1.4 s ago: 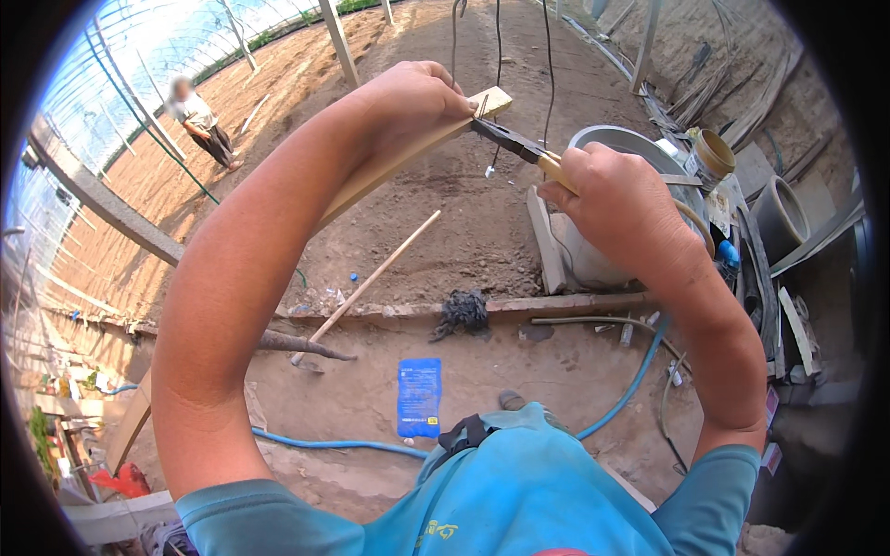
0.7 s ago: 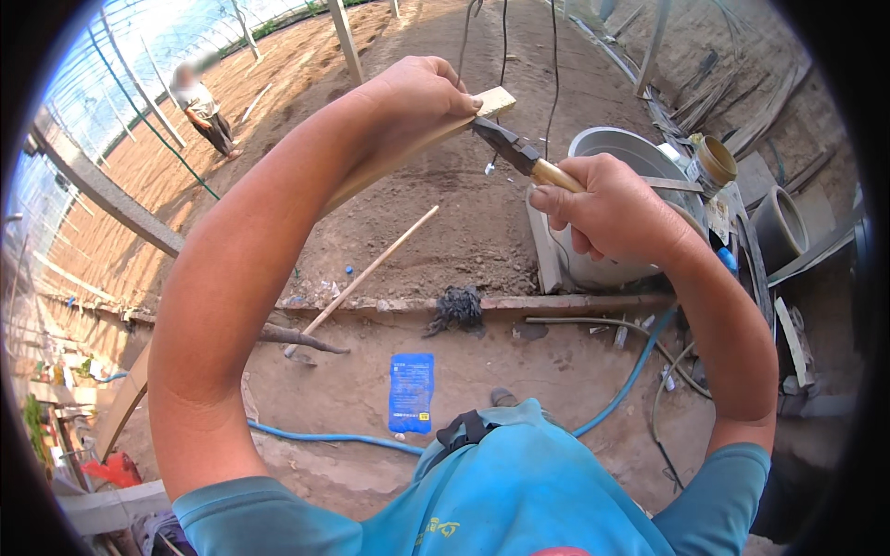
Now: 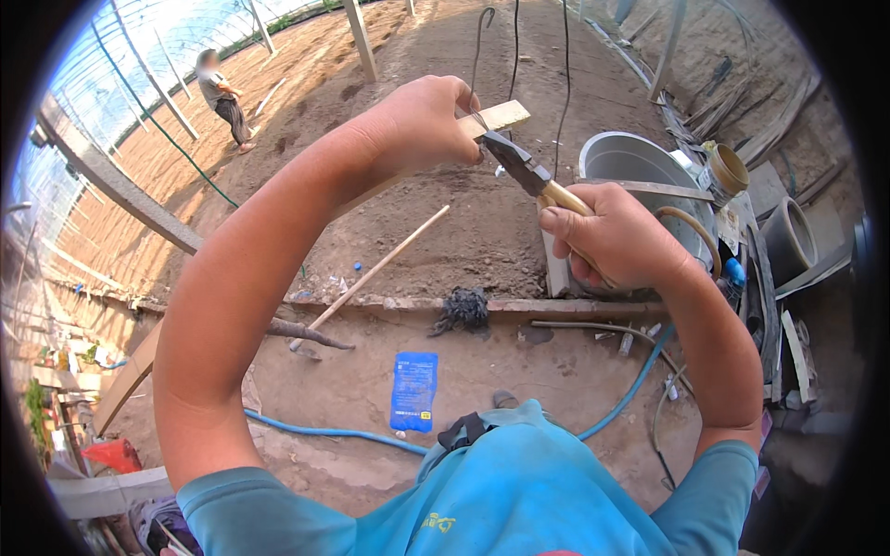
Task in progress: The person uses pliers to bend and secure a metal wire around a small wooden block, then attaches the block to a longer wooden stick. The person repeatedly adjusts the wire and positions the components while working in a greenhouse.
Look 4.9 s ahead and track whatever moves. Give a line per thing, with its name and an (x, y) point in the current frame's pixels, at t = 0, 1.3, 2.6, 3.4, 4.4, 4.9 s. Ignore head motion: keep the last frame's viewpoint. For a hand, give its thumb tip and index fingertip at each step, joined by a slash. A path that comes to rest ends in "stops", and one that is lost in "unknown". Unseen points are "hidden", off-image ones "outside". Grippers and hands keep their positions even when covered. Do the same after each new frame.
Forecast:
pliers with yellow handles: (547, 189) (534, 226) (547, 178) (508, 215) (521, 214) (510, 193)
long wooden slat: (362, 197) (332, 221) (366, 186) (457, 126) (326, 204) (337, 200)
metal wire hook: (476, 63) (456, 69) (474, 59) (461, 68) (443, 61) (455, 62)
left hand: (471, 153)/(465, 117) (458, 158)/(448, 121) (468, 146)/(456, 110) (440, 146)/(431, 123) (427, 147)/(409, 131) (436, 147)/(419, 137)
right hand: (542, 215)/(556, 235) (553, 252)/(528, 254) (554, 205)/(581, 197) (501, 255)/(500, 266) (510, 259)/(511, 237) (508, 244)/(522, 201)

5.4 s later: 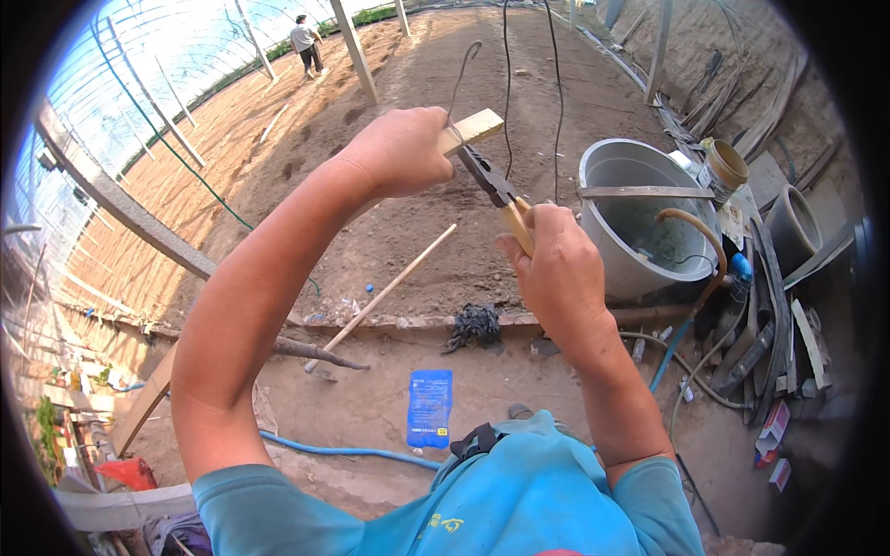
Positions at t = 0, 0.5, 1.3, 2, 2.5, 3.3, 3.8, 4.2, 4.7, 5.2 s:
pliers with yellow handles: (509, 203) (513, 214) (489, 244) (520, 207) (475, 164) (487, 195) (486, 153) (543, 349) (582, 390) (569, 389)
long wooden slat: (355, 217) (459, 142) (439, 158) (214, 288) (256, 283) (266, 265) (252, 254) (236, 252) (218, 246) (214, 242)
metal wire hook: (458, 85) (464, 89) (442, 102) (324, 144) (330, 217) (334, 242) (328, 225) (308, 229) (271, 201) (261, 197)
left hand: (439, 161)/(431, 140) (443, 170)/(432, 148) (432, 189)/(428, 155) (396, 244)/(346, 178) (418, 256)/(374, 233) (407, 249)/(393, 260) (404, 232)/(378, 258) (388, 238)/(365, 261) (353, 209)/(333, 239) (343, 208)/(327, 238)
right hand: (506, 242)/(528, 212) (506, 246)/(517, 229) (494, 274)/(466, 281) (498, 244)/(494, 239) (456, 221)/(439, 200) (474, 248)/(447, 232) (477, 166)/(479, 180) (535, 361)/(549, 369) (575, 399)/(586, 406) (562, 399)/(576, 406)

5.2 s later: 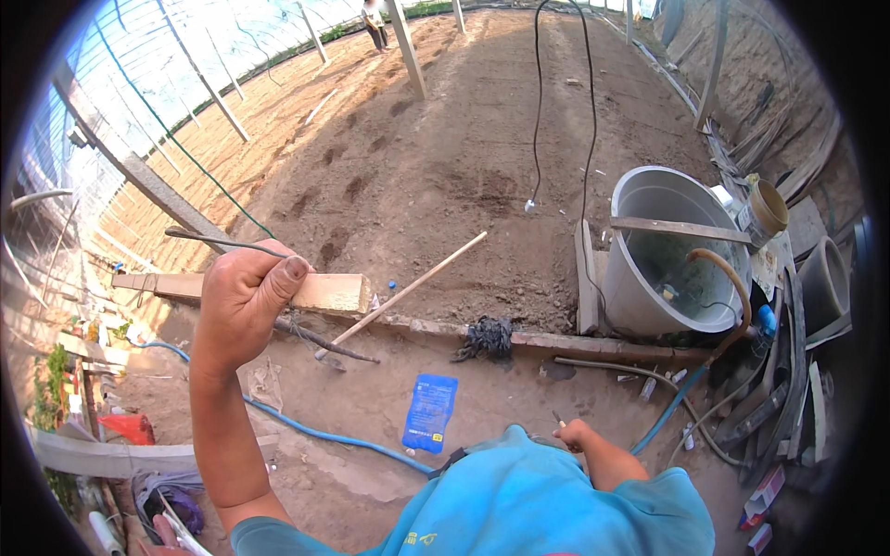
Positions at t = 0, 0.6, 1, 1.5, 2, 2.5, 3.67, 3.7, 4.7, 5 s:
pliers with yellow handles: (562, 424) (564, 429) (564, 434) (575, 429) (575, 416) (552, 329) (577, 423) (577, 424) (585, 425) (587, 426)
long wooden slat: (191, 285) (178, 298) (183, 303) (180, 316) (193, 337) (172, 333) (161, 352) (162, 352) (160, 365) (159, 362)
metal wire hook: (232, 243) (218, 253) (215, 274) (199, 293) (216, 327) (190, 298) (162, 246) (163, 246) (152, 254) (152, 261)
left hand: (302, 261)/(296, 279) (286, 267)/(290, 282) (287, 288)/(290, 302) (277, 303)/(279, 318) (303, 318)/(301, 335) (269, 292)/(273, 315) (227, 250)/(243, 261) (227, 249)/(242, 260) (216, 257)/(234, 262) (220, 264)/(237, 271)
right hand: (553, 433)/(566, 442) (553, 438)/(567, 446) (553, 442)/(568, 443) (567, 440)/(580, 440) (568, 429)/(583, 433) (548, 343)/(559, 339) (569, 434)/(585, 431) (571, 434)/(586, 431) (579, 435)/(593, 432) (579, 437)/(594, 434)

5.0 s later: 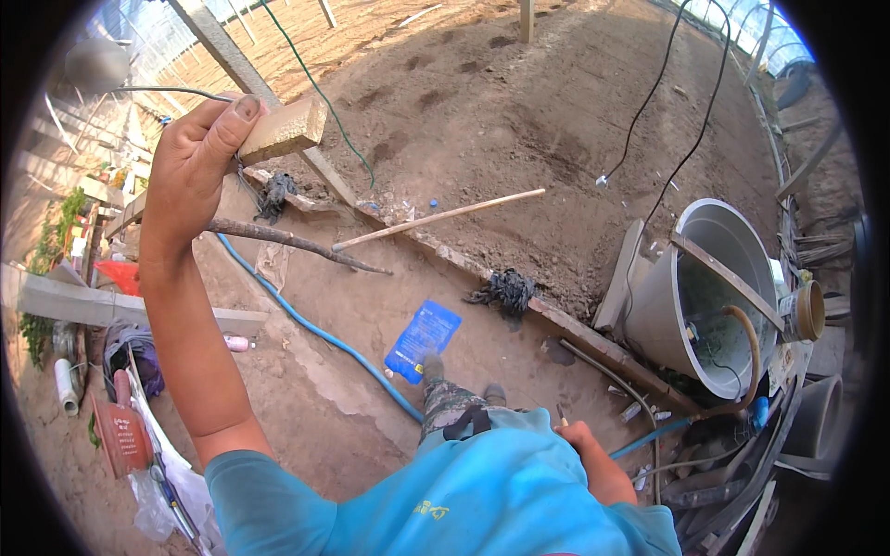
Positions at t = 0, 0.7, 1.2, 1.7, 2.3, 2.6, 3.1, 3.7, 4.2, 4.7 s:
pliers with yellow handles: (565, 421) (563, 421) (562, 421) (561, 420) (560, 420) (559, 419) (558, 418) (558, 417) (557, 417) (537, 383)
long wooden slat: (138, 207) (135, 210) (135, 206) (138, 200) (144, 185) (147, 180) (139, 188) (137, 193) (133, 206) (138, 205)
metal wire hook: (167, 89) (160, 98) (161, 100) (165, 96) (177, 92) (179, 90) (174, 92) (174, 96) (192, 81) (223, 87)
left hand: (245, 105)/(266, 121) (241, 116)/(262, 128) (242, 117)/(262, 126) (244, 113)/(263, 128) (257, 106)/(270, 129) (259, 103)/(271, 130) (250, 102)/(269, 120) (248, 106)/(266, 125) (264, 106)/(284, 111) (300, 227)/(272, 123)

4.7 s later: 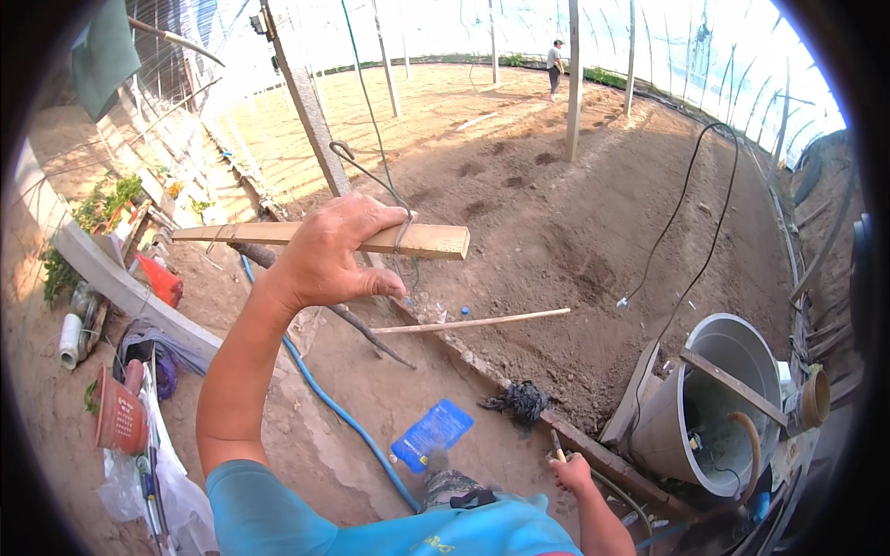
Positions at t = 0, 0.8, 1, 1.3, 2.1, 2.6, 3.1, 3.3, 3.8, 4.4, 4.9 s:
pliers with yellow handles: (543, 475) (461, 236) (394, 264) (414, 257) (527, 272) (510, 252) (518, 184) (530, 179) (561, 177) (588, 187) (588, 198)
long wooden slat: (275, 234) (285, 317) (283, 327) (242, 259) (254, 270) (216, 335) (247, 318) (261, 301) (298, 272) (322, 259) (332, 255)
metal wire hook: (373, 177) (235, 284) (230, 298) (246, 290) (372, 117) (389, 106) (458, 98) (479, 99) (520, 110) (549, 129) (546, 137)
left hand: (408, 301)/(401, 218) (308, 289)/(290, 292) (307, 289)/(290, 295) (320, 289)/(297, 290) (388, 190)/(378, 146) (402, 173)/(390, 135) (454, 164)/(445, 123) (469, 167)/(467, 127) (502, 174)/(503, 139) (519, 192)/(525, 154) (511, 202)/(519, 163)
right hand: (552, 462)/(561, 468) (435, 280)/(446, 235) (384, 315)/(392, 251) (386, 326)/(388, 262) (500, 294)/(509, 269) (499, 284)/(510, 264) (543, 220)/(532, 188) (557, 214)/(545, 182) (585, 207)/(595, 196) (614, 207)/(628, 206) (613, 218)/(629, 211)

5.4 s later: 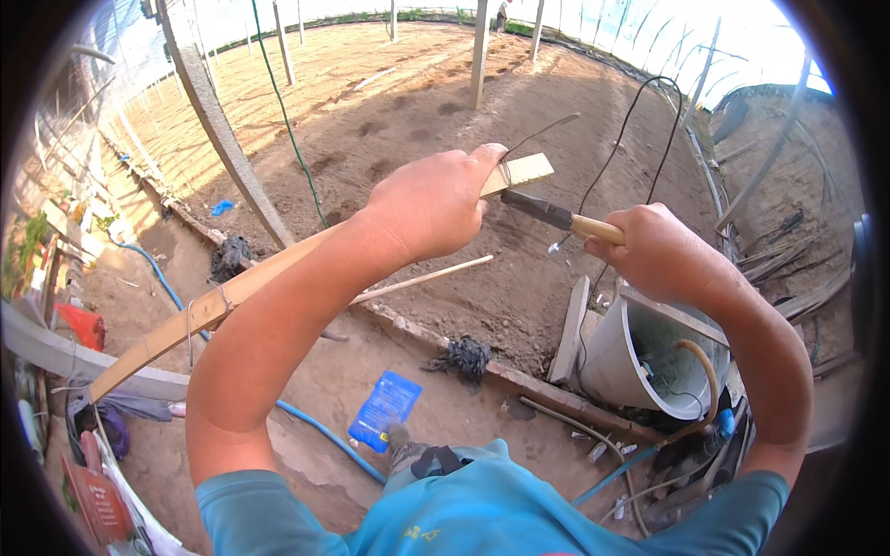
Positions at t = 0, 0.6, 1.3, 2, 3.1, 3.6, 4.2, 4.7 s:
pliers with yellow handles: (576, 224) (555, 263) (573, 183) (456, 150) (433, 131) (495, 160) (473, 167) (458, 170)
long wooden slat: (285, 261) (280, 270) (309, 291) (361, 271) (385, 294) (372, 276) (340, 277) (365, 262)
metal wire hook: (535, 133) (527, 156) (433, 211) (391, 214) (438, 171) (423, 167) (393, 163) (375, 176)
left hand: (478, 200)/(487, 147) (469, 223)/(480, 168) (447, 196)/(404, 228) (420, 225)/(369, 261) (462, 246)/(418, 269) (437, 230)/(410, 250) (429, 234)/(395, 256) (410, 311)/(411, 227)
right hand: (591, 245)/(612, 254) (562, 289)/(572, 315) (568, 211)/(550, 226) (460, 222)/(481, 175) (447, 194)/(472, 183) (477, 207)/(479, 211) (453, 214)/(459, 216) (445, 220)/(444, 227)

